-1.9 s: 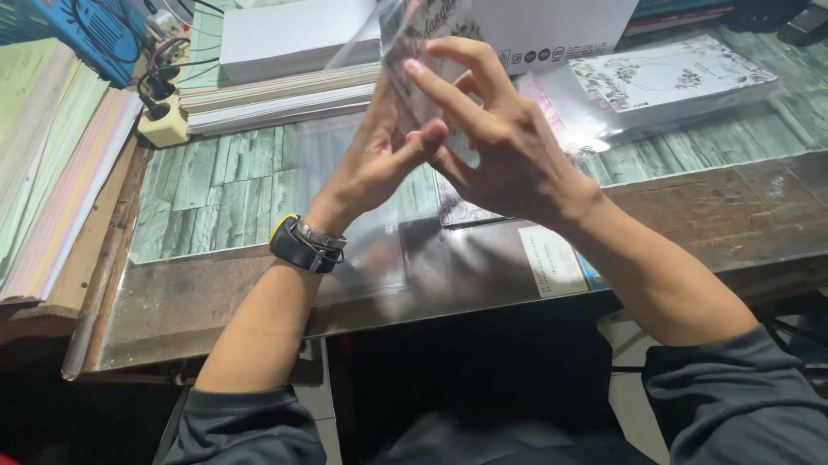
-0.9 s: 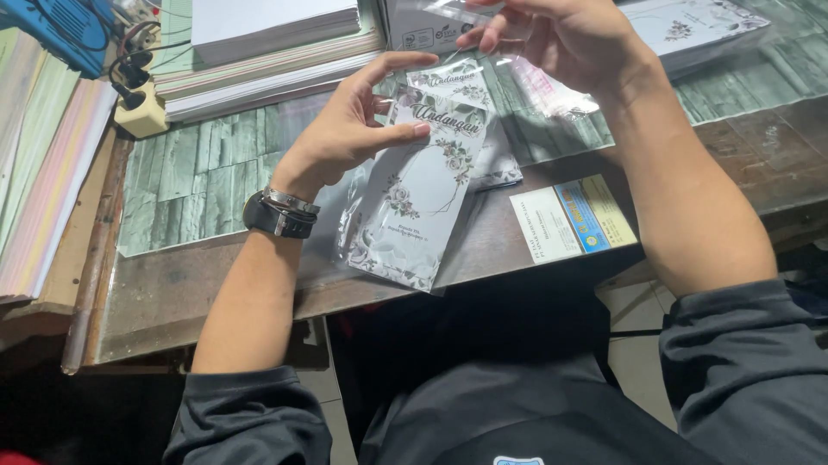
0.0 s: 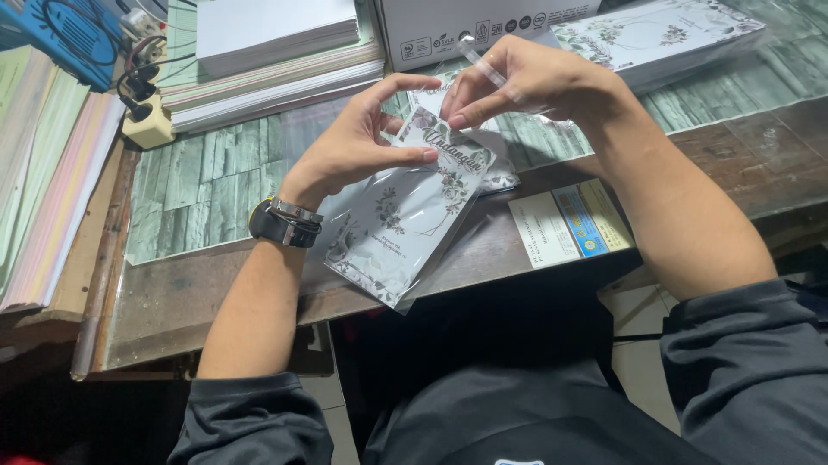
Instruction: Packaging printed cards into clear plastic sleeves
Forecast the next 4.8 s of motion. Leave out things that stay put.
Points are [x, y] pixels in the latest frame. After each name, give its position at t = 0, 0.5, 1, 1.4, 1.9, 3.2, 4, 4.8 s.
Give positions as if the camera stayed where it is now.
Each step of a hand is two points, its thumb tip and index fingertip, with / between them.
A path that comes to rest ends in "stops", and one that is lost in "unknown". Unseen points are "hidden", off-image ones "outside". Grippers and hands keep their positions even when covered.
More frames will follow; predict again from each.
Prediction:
floral invitation card: [411, 207] [477, 68] outside [491, 57] [467, 127] stops
clear plastic sleeve: [414, 196] [427, 191] [424, 105] [337, 149] [342, 193] [353, 207] stops
floral invitation card: [657, 31] [657, 31] [657, 31] [657, 31] [657, 31] [646, 24] hidden [463, 136]
clear plastic sleeve: [644, 36] [644, 36] [644, 36] [644, 36] [644, 36] [625, 33] hidden [465, 122]
left hand: [438, 159]/[441, 85] [429, 151]/[423, 77] [397, 130]/[406, 58] [338, 130]/[342, 83] [333, 173]/[320, 141] [350, 96]/[367, 82] [470, 100]/[464, 67] [457, 107]/[458, 40]
right hand: [458, 131]/[455, 126] outside outside [501, 34]/[500, 1] [465, 106]/[458, 70] [658, 82]/[625, 30] unknown

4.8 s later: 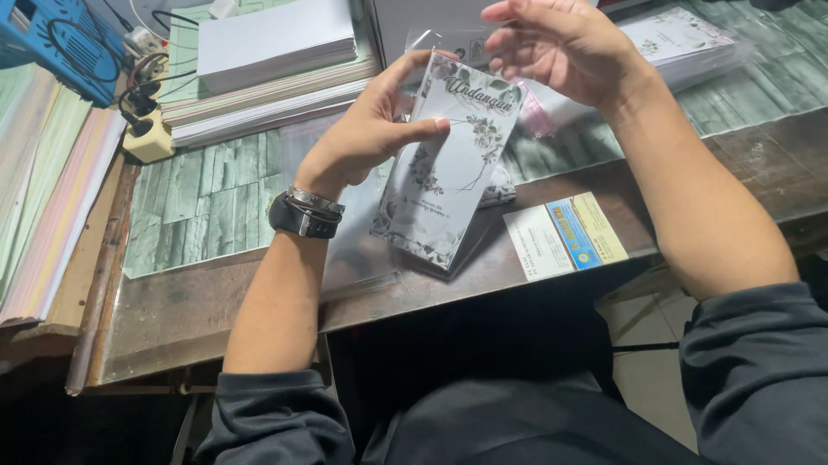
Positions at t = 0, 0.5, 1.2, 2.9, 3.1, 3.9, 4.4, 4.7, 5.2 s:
floral invitation card: [449, 161] [455, 188] [454, 205] hidden [596, 14] [474, 108] [468, 140] [469, 148] [469, 154]
clear plastic sleeve: [450, 150] [451, 171] [454, 191] [470, 61] [394, 134] [350, 211] [339, 210] stops
floral invitation card: [666, 39] [666, 39] [666, 39] [666, 39] [666, 39] [666, 39] [666, 39] [666, 39] [651, 51]
clear plastic sleeve: [653, 45] [653, 45] [653, 45] [653, 45] [653, 45] [653, 45] [653, 45] [653, 45] [631, 58]
left hand: [450, 126]/[450, 61] [457, 153]/[457, 45] [458, 170]/[479, 91] [424, 135]/[448, 60] [377, 109]/[384, 47] [335, 182]/[331, 139] [325, 190]/[311, 152] [324, 195]/[311, 162] [309, 150]/[309, 130]
right hand: [516, 6]/[487, 19] [542, 30]/[514, 25] [509, 125]/[491, 113] unknown

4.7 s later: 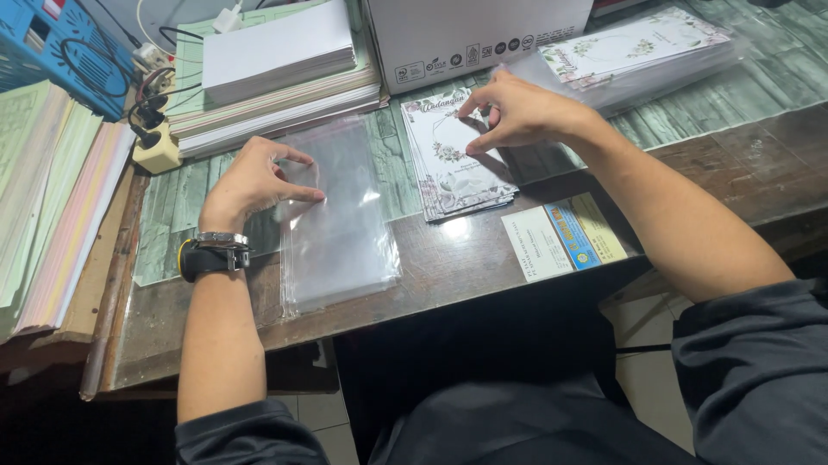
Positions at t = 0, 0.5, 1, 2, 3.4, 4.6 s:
floral invitation card: [459, 151] [449, 167] stops
clear plastic sleeve: [336, 213] [335, 212] [308, 242] stops
floral invitation card: [634, 45] [641, 51] [580, 13] [366, 223] [431, 134] [492, 51]
clear plastic sleeve: [621, 52] [621, 58] [574, 20] [369, 207] [390, 238] [327, 150]
left hand: [325, 200]/[312, 169] [310, 157]/[310, 137] [358, 159]/[370, 137] [388, 176]/[385, 118] [409, 201]/[413, 141] [353, 143]/[322, 61]
right hand: [468, 155]/[463, 118] [613, 86]/[598, 56] [526, 6]/[531, 16] [448, 57]/[426, 73] [478, 43]/[480, 57] [535, 13]/outside

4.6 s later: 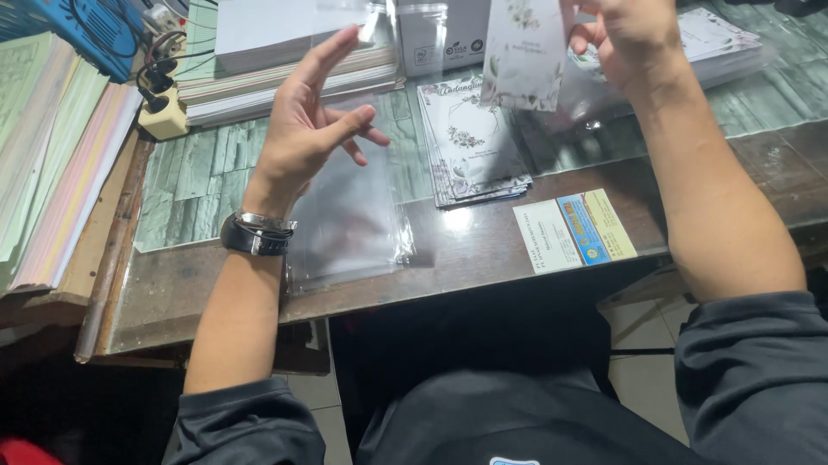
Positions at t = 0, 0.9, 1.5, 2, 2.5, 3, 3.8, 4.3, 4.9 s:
floral invitation card: [524, 32] [482, 100] [476, 131] stops
clear plastic sleeve: [356, 116] [351, 188] [354, 185] [356, 185] [349, 189] stops
floral invitation card: [692, 36] [692, 36] [692, 36] [692, 36] [692, 36] [634, 50] [634, 45] [639, 57] [665, 27]
clear plastic sleeve: [686, 41] [686, 41] [686, 41] [686, 41] [686, 41] [614, 58] [614, 53] [620, 58] [657, 28]
left hand: [376, 116]/[351, 28] [348, 143]/[331, 90] [331, 162]/[305, 103] [340, 165]/[305, 128] [338, 162]/[305, 127] [337, 165]/[306, 132] [338, 161]/[309, 127] [336, 160]/[307, 127] [335, 131]/[323, 92]
right hand: outside [489, 80]/[486, 49] [484, 125]/[479, 92] [482, 131]/[481, 104] [576, 49]/[561, 24] [663, 99]/[636, 57] [666, 76]/[636, 52] [662, 85]/[652, 74] [646, 16]/[655, 20]

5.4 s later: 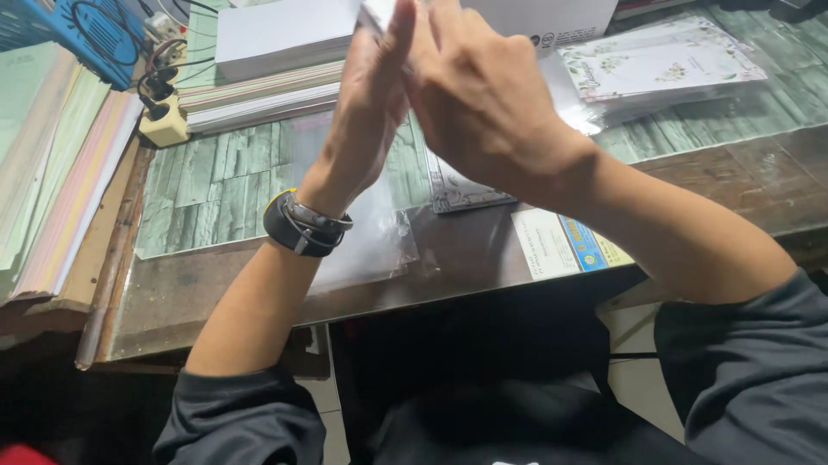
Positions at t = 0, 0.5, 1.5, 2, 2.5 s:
floral invitation card: [395, 32] [421, 148] [435, 202] [441, 173] [464, 79]
clear plastic sleeve: [395, 36] [416, 135] [438, 190] [434, 177] [432, 184]
left hand: [409, 18]/outside [429, 107]/[427, 64] [456, 170]/[465, 72] [447, 161]/[445, 78] [443, 144]/[431, 71]
right hand: [413, 73]/[420, 23] outside/[484, 13] [497, 102]/[473, 102] [478, 91]/[479, 83] [527, 18]/[517, 6]

